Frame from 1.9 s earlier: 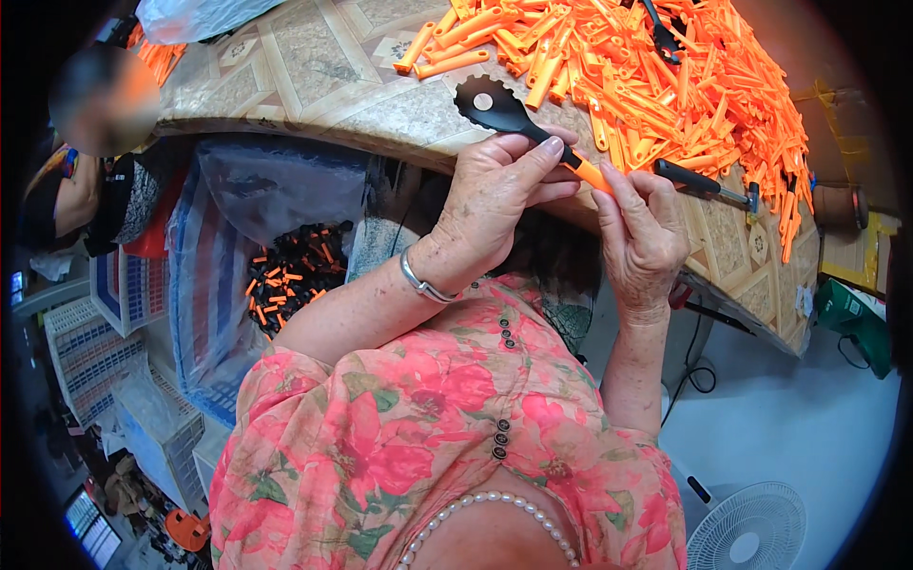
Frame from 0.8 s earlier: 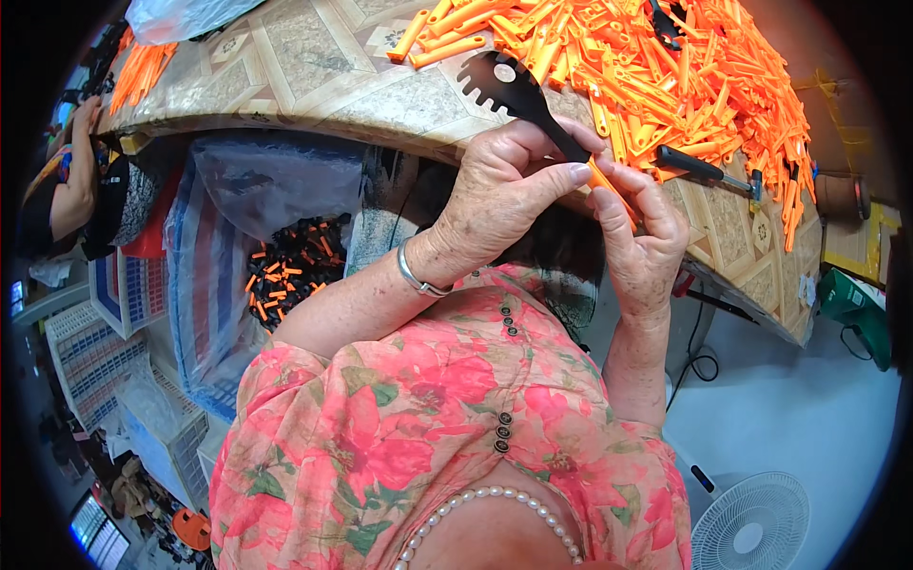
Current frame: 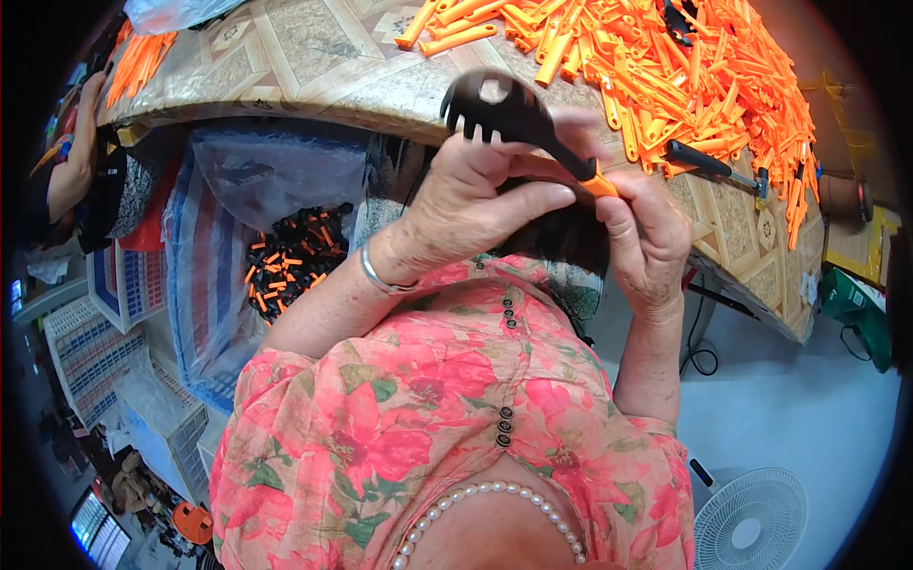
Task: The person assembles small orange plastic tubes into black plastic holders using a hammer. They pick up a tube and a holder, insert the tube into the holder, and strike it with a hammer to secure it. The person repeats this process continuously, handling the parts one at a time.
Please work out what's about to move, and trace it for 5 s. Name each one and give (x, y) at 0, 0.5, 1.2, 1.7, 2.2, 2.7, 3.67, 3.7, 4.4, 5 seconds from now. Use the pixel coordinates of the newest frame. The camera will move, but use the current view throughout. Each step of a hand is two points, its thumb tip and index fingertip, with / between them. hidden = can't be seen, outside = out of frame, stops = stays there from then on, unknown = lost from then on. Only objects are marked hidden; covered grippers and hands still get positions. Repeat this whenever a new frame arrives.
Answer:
black pasta server head: (516, 118) (469, 250) (494, 234) (505, 227) (507, 225) (509, 223) (492, 224) (492, 224) (239, 201) hidden
orange plastic handle: (602, 187) (551, 190) (548, 137) (550, 128) (553, 123) (549, 124) (539, 123) (539, 122) (192, 207) hidden
small black-handled hammer: (722, 168) (722, 168) (734, 229) (615, 208) (597, 200) (609, 187) (612, 197) (612, 197) (770, 249) (762, 214)
left hand: (566, 170)/(586, 122) (524, 213)/(549, 225) (534, 183)/(548, 188) (538, 171)/(552, 182) (540, 172)/(555, 186) (537, 165)/(552, 183) (522, 163)/(535, 182) (522, 164)/(536, 181) (207, 204)/(224, 180) outside
right hand: (592, 197)/(597, 181) (582, 204)/(562, 169) (721, 220)/(725, 222) (629, 261)/(630, 214) (622, 250)/(613, 200) (626, 239)/(636, 186) (617, 248)/(621, 203) (618, 248)/(621, 204) (774, 243)/(769, 228) (747, 214)/(753, 196)

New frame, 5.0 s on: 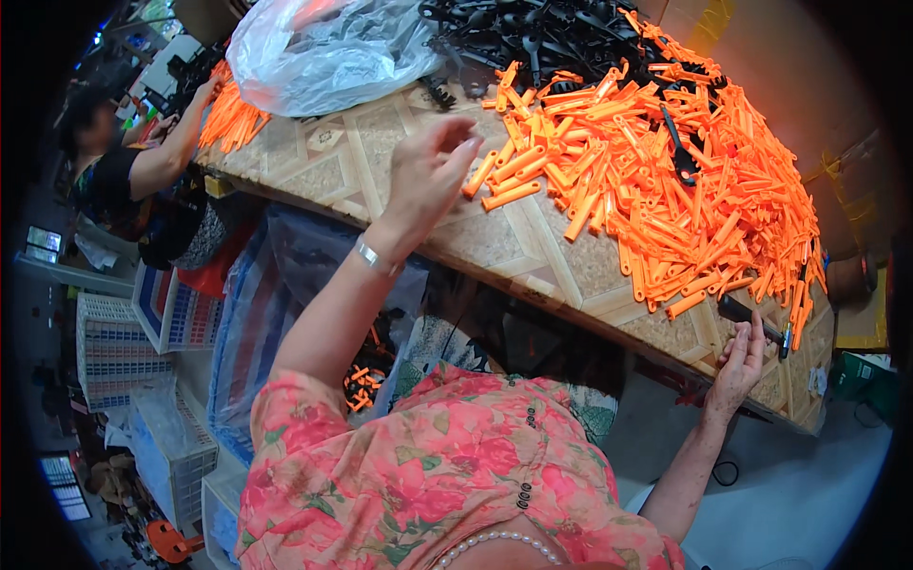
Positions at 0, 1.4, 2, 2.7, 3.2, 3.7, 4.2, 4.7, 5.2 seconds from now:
black pasta server head: (680, 154) (634, 162) (621, 238) (560, 243) (576, 234) (582, 255) (542, 354) (586, 285) (564, 270)
orange plastic handle half: hidden hidden hidden hidden (698, 266) (640, 297) (620, 344) (654, 316) (647, 326)
left hand: (472, 141)/(472, 127) (607, 185)/(603, 171) (636, 274)/(636, 254) (579, 250)/(604, 248) (587, 253)/(606, 253) (604, 280)/(624, 265) (577, 344)/(604, 337) (608, 329)/(617, 307) (598, 297)/(612, 299)
right hand: (747, 328)/(755, 310) (566, 407)/(543, 364) (514, 473)/(499, 451) (693, 233)/(698, 216) (684, 276)/(682, 273) (628, 304)/(629, 293) (618, 347)/(622, 334) (640, 320)/(642, 306) (632, 329)/(644, 304)

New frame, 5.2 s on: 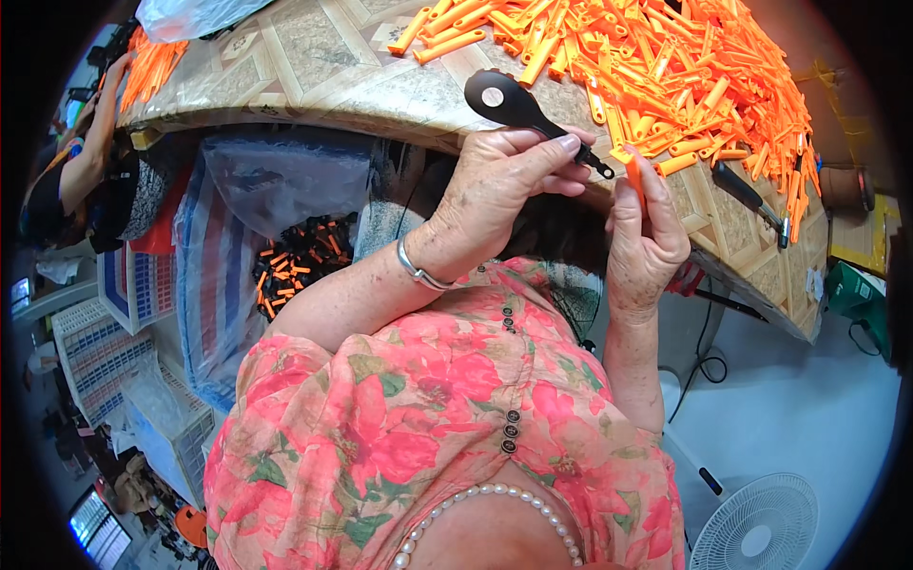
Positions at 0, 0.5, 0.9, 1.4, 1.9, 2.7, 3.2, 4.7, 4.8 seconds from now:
orange plastic handle half: (635, 182) (610, 174) (608, 169) (601, 168) (612, 174) (611, 192) (606, 190) (581, 189) (580, 189)
left hand: (570, 143)/(588, 148) (557, 138)/(575, 149) (554, 140)/(572, 148) (554, 144)/(574, 150) (553, 145)/(573, 151) (560, 154)/(575, 151) (562, 160)/(577, 155) (565, 188)/(559, 172) (561, 185)/(559, 169)
right hand: (616, 186)/(629, 155) (610, 180)/(611, 157) (603, 180)/(605, 149) (605, 177)/(601, 148) (613, 181)/(609, 156) (598, 186)/(603, 167) (592, 185)/(595, 169) (571, 190)/(579, 197) (566, 191)/(574, 194)

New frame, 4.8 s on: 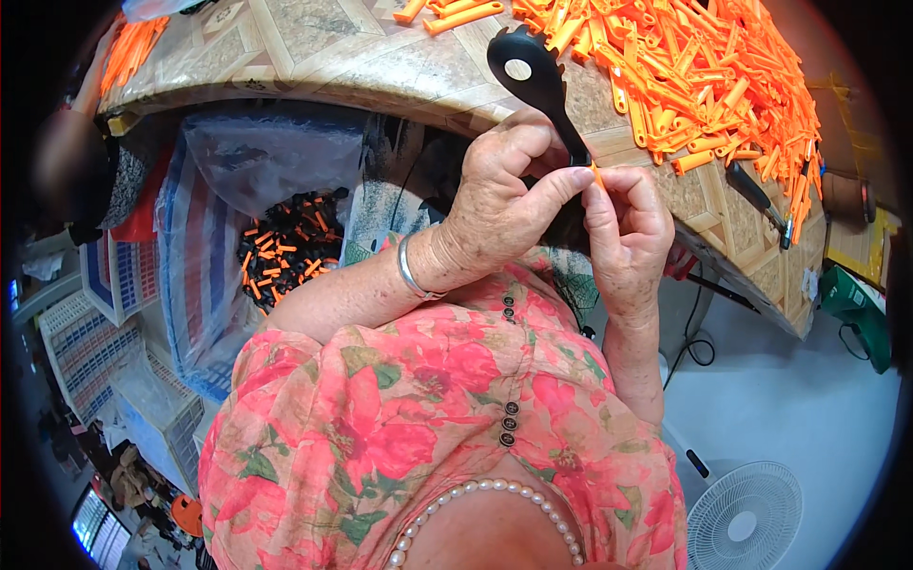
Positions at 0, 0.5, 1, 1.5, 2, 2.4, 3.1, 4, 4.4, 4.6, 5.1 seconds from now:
small black-handled hammer: (760, 199) (760, 199) (760, 199) (760, 199) (760, 199) (768, 205) (699, 225) (644, 199) (628, 203) (625, 206) (612, 202)
black pasta server head: (539, 84) (503, 182) (532, 217) (517, 228) (509, 238) (509, 237) (519, 221) (520, 213) stops
orange plastic handle half: (601, 181) (608, 213) (570, 191) (566, 155) (567, 146) (569, 144) (563, 120) (563, 113) (562, 113) (561, 113) (558, 106)
left hand: (582, 176)/(580, 159) (548, 194)/(568, 176) (553, 217)/(565, 234) (548, 189)/(573, 195) (552, 182)/(566, 193) (550, 186)/(567, 196) (548, 166)/(566, 178) (551, 157)/(562, 181) (553, 162)/(563, 178) (551, 161)/(567, 177) (551, 154)/(571, 170)
right hand: (585, 182)/(592, 186) (610, 217)/(608, 211) (586, 189)/(590, 180) (576, 158)/(584, 145) (571, 175)/(567, 160) (757, 172)/(755, 171) (685, 279)/(708, 234) (646, 247)/(658, 213) (636, 255)/(647, 212) (637, 256)/(641, 212) (628, 253)/(623, 209)

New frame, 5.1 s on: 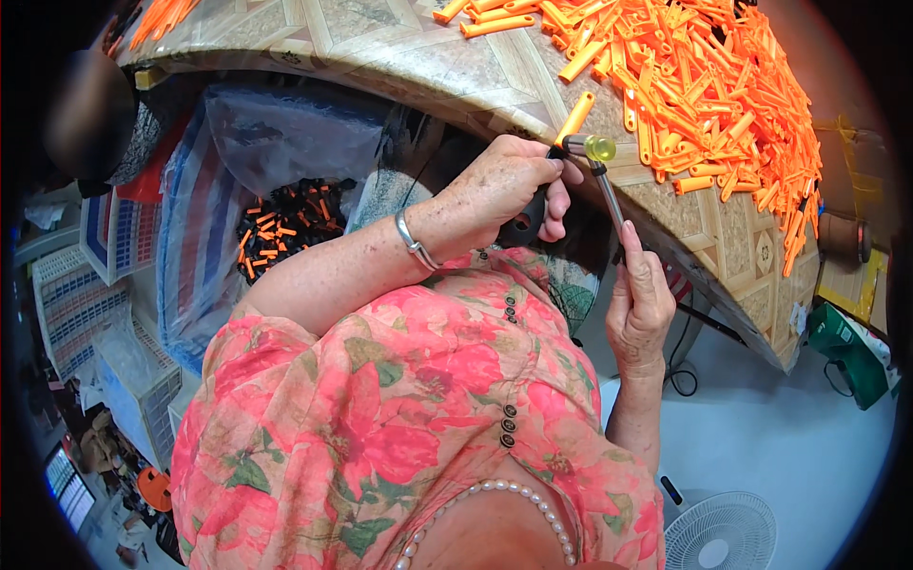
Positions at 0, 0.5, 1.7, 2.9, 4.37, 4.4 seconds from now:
small black-handled hammer: (615, 214) (650, 220) (602, 211) (739, 234) stops
black pasta server head: (528, 214) (530, 215) (529, 216) (616, 189) (501, 81) (502, 81)
orange plastic handle half: (575, 120) (573, 119) (573, 113) (667, 228) (586, 162) (587, 162)
left hand: (563, 163)/(579, 181) (561, 161)/(579, 180) (559, 160)/(575, 176) (591, 186)/(632, 153) (541, 113)/(557, 113) (542, 113)/(558, 113)
right hand: (624, 266)/(624, 222) (640, 265)/(661, 224) (609, 263)/(608, 218) (668, 217)/(652, 196) (694, 136)/(701, 137) (696, 138)/(703, 139)

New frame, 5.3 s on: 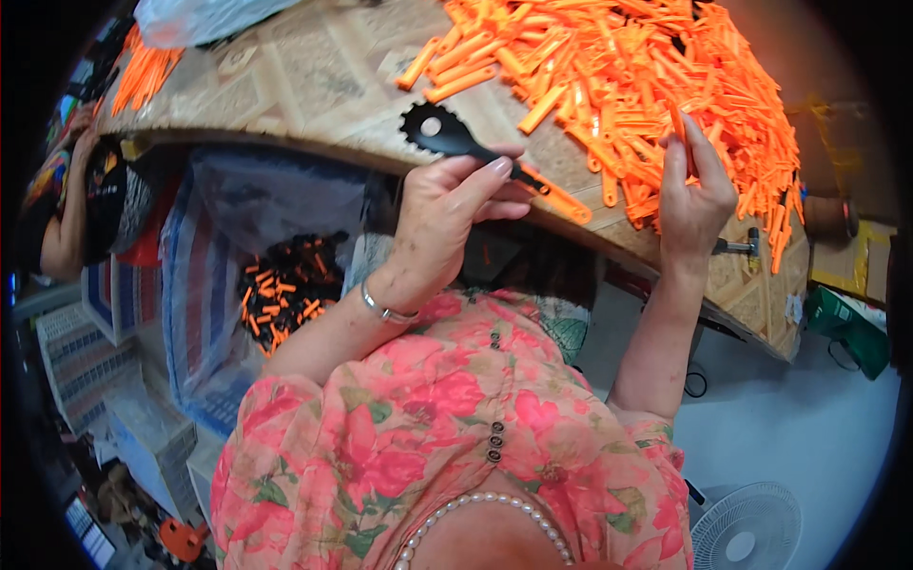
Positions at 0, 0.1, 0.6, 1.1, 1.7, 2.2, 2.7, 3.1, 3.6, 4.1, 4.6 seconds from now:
small black-handled hammer: (725, 247) (725, 247) (725, 247) (725, 247) (725, 247) (725, 247) (725, 247) (725, 247) (725, 247) (725, 247) (735, 274)
black pasta server head: (455, 138) (457, 138) (475, 149) (476, 152) (480, 145) (492, 156) (478, 264) (484, 283) (478, 303) (484, 287) (501, 284)
orange plastic handle half: (556, 197) (560, 195) (564, 199) (564, 205) (573, 228) (567, 235) (576, 286) (541, 269) hidden hidden hidden
orange plastic handle half: (679, 128) (641, 180) (566, 193) (564, 197) (578, 225) (572, 231) (580, 277) (542, 261) (553, 237) (549, 199) (556, 192)
left hand: (501, 162)/(516, 159) (505, 161)/(522, 153) (523, 175)/(542, 166) (527, 182)/(544, 172) (543, 208)/(551, 182) (548, 230)/(560, 210) (515, 241)/(544, 216) (504, 287)/(535, 267) (524, 259)/(541, 262) (530, 225)/(540, 235) (541, 221)/(547, 237)
right hand: (663, 136)/(673, 110) (625, 173)/(629, 134) (577, 207)/(578, 178) (561, 213)/(575, 183) (555, 221)/(571, 191) (560, 237)/(558, 232) (571, 294)/(572, 277) (549, 269)/(555, 259) (550, 247)/(552, 229) (679, 214)/(702, 194) (722, 296)/(734, 270)

